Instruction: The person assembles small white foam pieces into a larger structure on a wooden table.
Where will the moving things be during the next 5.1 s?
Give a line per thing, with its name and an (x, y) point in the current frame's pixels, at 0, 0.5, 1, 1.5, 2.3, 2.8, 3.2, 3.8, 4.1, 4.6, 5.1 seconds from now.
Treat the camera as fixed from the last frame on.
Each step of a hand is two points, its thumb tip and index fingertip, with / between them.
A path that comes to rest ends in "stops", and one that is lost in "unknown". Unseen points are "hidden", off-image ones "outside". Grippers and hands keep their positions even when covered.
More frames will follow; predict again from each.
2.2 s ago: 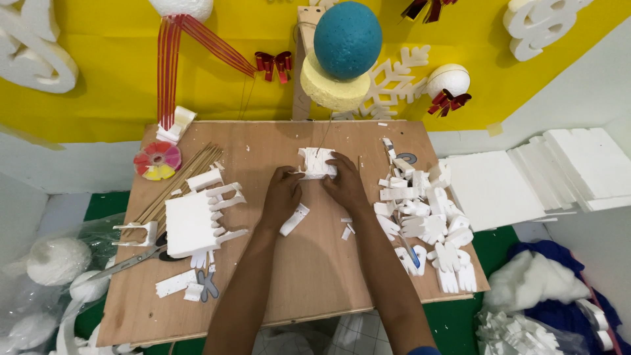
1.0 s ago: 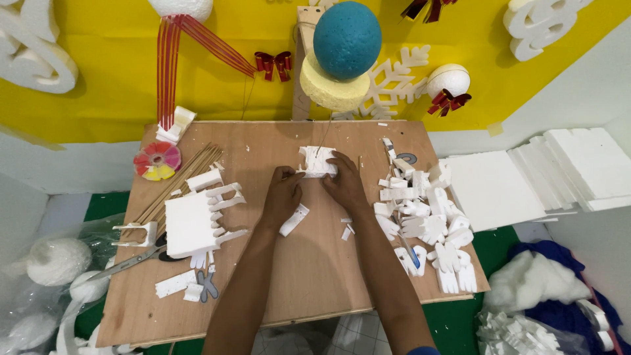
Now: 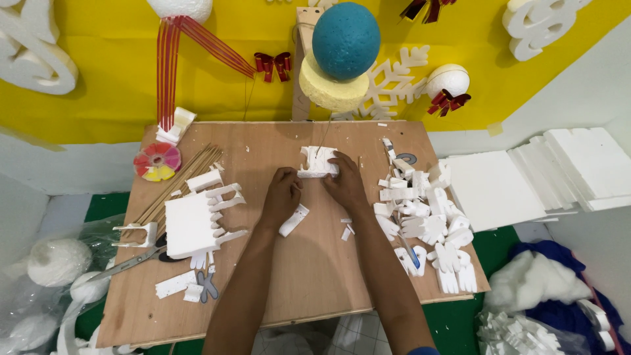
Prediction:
left hand: (294, 187)/(299, 189) (294, 188)/(299, 189) (294, 188)/(299, 189) (294, 188)/(299, 189) (295, 189)/(299, 189) (295, 189)/(299, 188) (298, 187)/(301, 181) (302, 182)/(304, 172) stops

